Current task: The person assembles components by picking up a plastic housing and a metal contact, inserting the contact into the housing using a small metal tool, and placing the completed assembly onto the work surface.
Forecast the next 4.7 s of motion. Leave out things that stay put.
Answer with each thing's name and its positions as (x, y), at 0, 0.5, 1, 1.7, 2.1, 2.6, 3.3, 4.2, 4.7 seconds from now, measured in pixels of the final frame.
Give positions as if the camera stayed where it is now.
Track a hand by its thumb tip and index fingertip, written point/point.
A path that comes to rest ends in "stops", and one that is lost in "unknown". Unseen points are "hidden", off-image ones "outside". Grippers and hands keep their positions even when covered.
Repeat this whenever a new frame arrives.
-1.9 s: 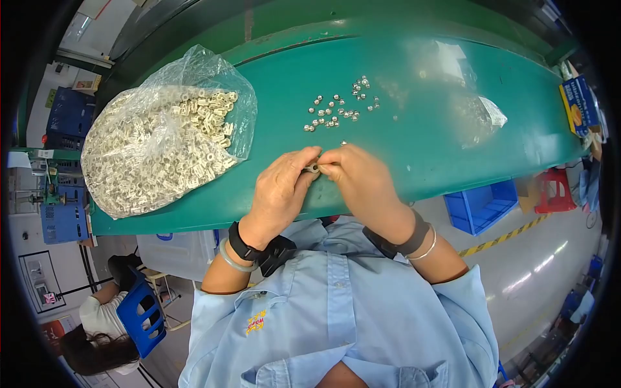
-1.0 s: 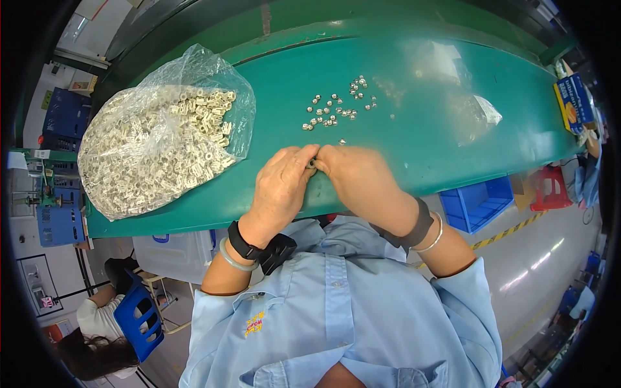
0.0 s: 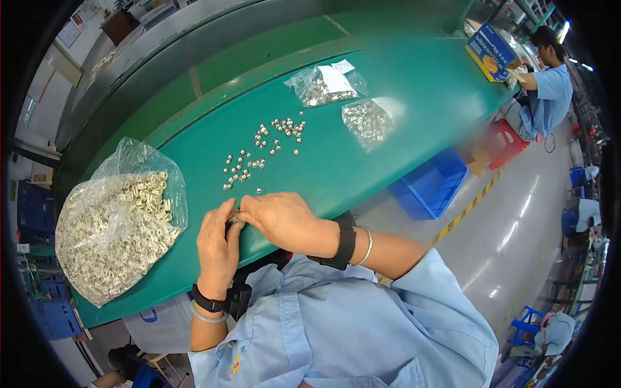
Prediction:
cream plastic housing: (234, 219) (215, 204) (220, 208) (224, 208) (219, 208) (222, 206) (221, 212) (216, 207) (222, 208)
thin dark metal tool: hidden (248, 197) (238, 209) (239, 209) (238, 207) (229, 207) (236, 203) (233, 207) (229, 211)
left hand: (238, 223)/(233, 202) (202, 206)/(207, 193) (206, 208)/(213, 196) (211, 211)/(214, 200) (207, 212)/(210, 202) (211, 211)/(212, 201) (210, 217)/(213, 208) (198, 206)/(216, 197) (205, 205)/(221, 196)
right hand: (244, 217)/(251, 210) (256, 200)/(258, 193) (246, 214)/(246, 205) (249, 212)/(250, 203) (252, 207)/(246, 197) (245, 216)/(236, 212) (243, 208)/(237, 201) (250, 213)/(244, 205) (245, 217)/(238, 210)

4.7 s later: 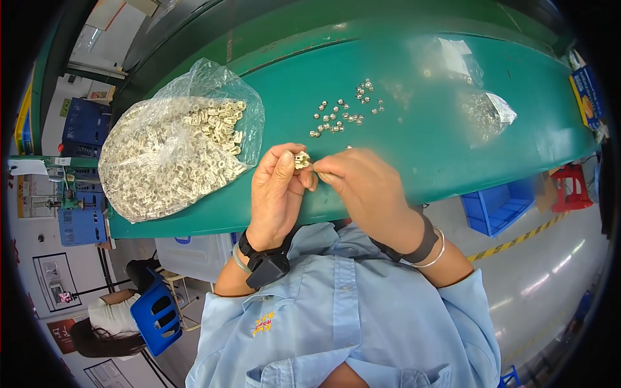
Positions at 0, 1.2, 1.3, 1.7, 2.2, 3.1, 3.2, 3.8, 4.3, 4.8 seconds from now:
cream plastic housing: (302, 160) (297, 167) (296, 171) (300, 172) (302, 163) (297, 160) (294, 161) (306, 168) stops
thin dark metal tool: (311, 167) hidden hidden hidden hidden (370, 165) (372, 165) (331, 180) (316, 167) (315, 169)
left hand: (284, 152)/(303, 146) (272, 149)/(304, 162) (272, 150)/(304, 166) (275, 151)/(307, 170) (283, 158)/(298, 152) (283, 161)/(293, 149) (279, 165)/(291, 150) (292, 174)/(300, 159) (295, 171)/(301, 158) (298, 171)/(301, 158)
right hand: (327, 179)/(322, 168) (344, 162)/(336, 157) (340, 163)/(333, 158) (326, 171)/(326, 160) (352, 161)/(345, 152) (382, 174)/(384, 163) (383, 171)/(386, 164) (349, 179)/(345, 170) (333, 180)/(327, 168) (328, 186)/(320, 170)

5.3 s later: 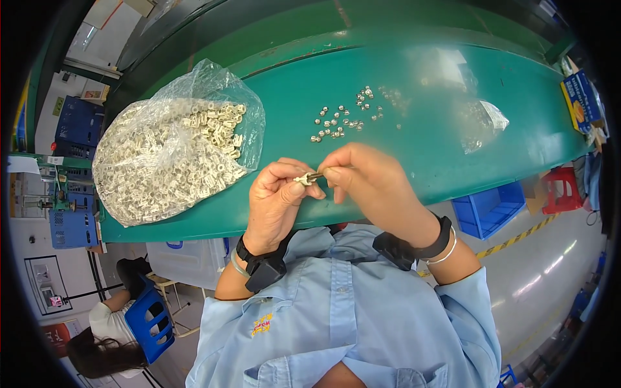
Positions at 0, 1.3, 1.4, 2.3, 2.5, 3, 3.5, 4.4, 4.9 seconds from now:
left hand: (297, 183)/(301, 174) (286, 174)/(309, 166) (288, 173)/(310, 167) (291, 158)/(311, 168) (290, 159)/(311, 170) (293, 162)/(317, 169) (299, 174)/(320, 164) (289, 184)/(309, 177) (280, 182)/(305, 180)
right hand: (327, 177)/(324, 172) (331, 191)/(325, 179) (333, 197)/(327, 184) (329, 188)/(322, 178) (333, 187)/(327, 176) (334, 191)/(328, 179) (343, 194)/(331, 175) (329, 196)/(330, 184) (333, 200)/(327, 187)

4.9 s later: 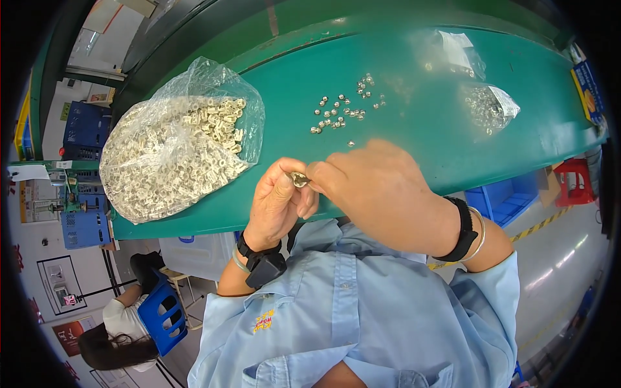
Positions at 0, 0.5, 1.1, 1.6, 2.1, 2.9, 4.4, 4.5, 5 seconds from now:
cream plastic housing: (299, 179) (304, 176) (301, 180) (299, 181) (301, 180) (304, 179) (299, 14) (301, 14) outside
thin dark metal tool: hidden hidden (310, 178) hidden hidden (320, 182) (375, 185) (375, 184) (387, 165)
left hand: (278, 176)/(306, 173) (293, 173)/(314, 170) (281, 177)/(308, 174) (283, 179)/(309, 175) (299, 179)/(317, 178) (293, 183)/(309, 169) (297, 14)/(295, 11) (299, 15)/(298, 12) (333, 67)/(340, 51)
right hand: (332, 194)/(326, 180) (332, 198)/(319, 190) (339, 192)/(329, 183) (337, 194)/(326, 187) (335, 203)/(319, 188) (342, 192)/(344, 183) (383, 189)/(385, 179) (382, 189)/(385, 180) (390, 176)/(391, 163)

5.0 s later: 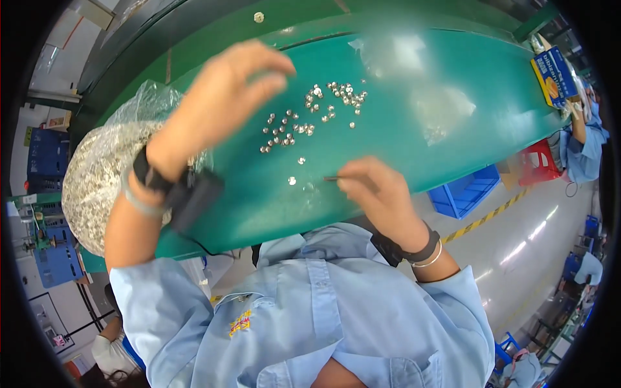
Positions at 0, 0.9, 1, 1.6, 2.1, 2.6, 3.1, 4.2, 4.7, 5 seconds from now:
thin dark metal tool: (338, 178) (241, 198) (243, 198) (243, 197) (243, 197) (244, 200) (233, 189) hidden (233, 186) (233, 186)
small round metal contact: (302, 160) (301, 157) hidden hidden hidden hidden (336, 168) (341, 160) (353, 160) (360, 161)
small round metal contact: hidden hidden hidden hidden hidden hidden hidden (293, 172) (296, 171) (306, 178)
left hand: (274, 85)/(281, 66) (230, 206)/(232, 203) (230, 207)/(233, 204) unknown
right hand: (342, 189)/(341, 176) (324, 185)/(308, 163) (329, 194)/(312, 169) (339, 227)/(330, 192) (348, 224)/(339, 218) (337, 165)/(335, 158) (324, 112)/(328, 102) (335, 165)/(330, 153) (323, 178)/(311, 165) (337, 200)/(323, 189)

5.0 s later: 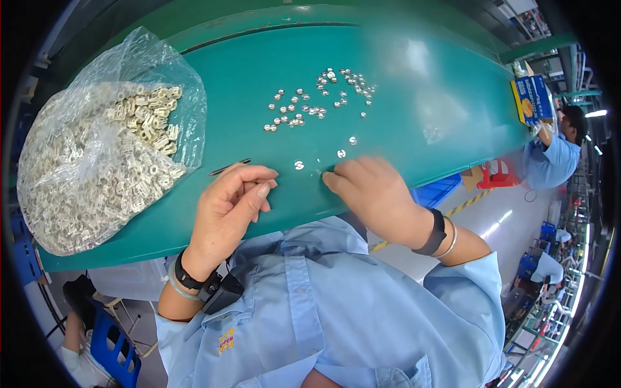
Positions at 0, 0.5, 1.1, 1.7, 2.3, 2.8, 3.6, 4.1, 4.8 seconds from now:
small round metal contact: (299, 165) (299, 165) (299, 165) (299, 165) (299, 165) (329, 182) hidden hidden hidden
small round metal contact: hidden hidden hidden (363, 170) (328, 180) hidden hidden hidden hidden
left hand: (265, 187)/(275, 176) (306, 186)/(312, 175) (301, 186)/(307, 176) (313, 195)/(320, 180) (316, 212)/(331, 188) (292, 226)/(308, 204) (291, 221)/(306, 207) (293, 224)/(305, 207) (295, 225)/(306, 210)
right hand: (340, 190)/(328, 177) (343, 166)/(338, 158) (377, 144)/(373, 139) (374, 173)/(373, 161) (380, 181)/(377, 165) (338, 186)/(335, 175) (338, 185)/(338, 176) (338, 186)/(340, 178) (320, 161)/(321, 152)

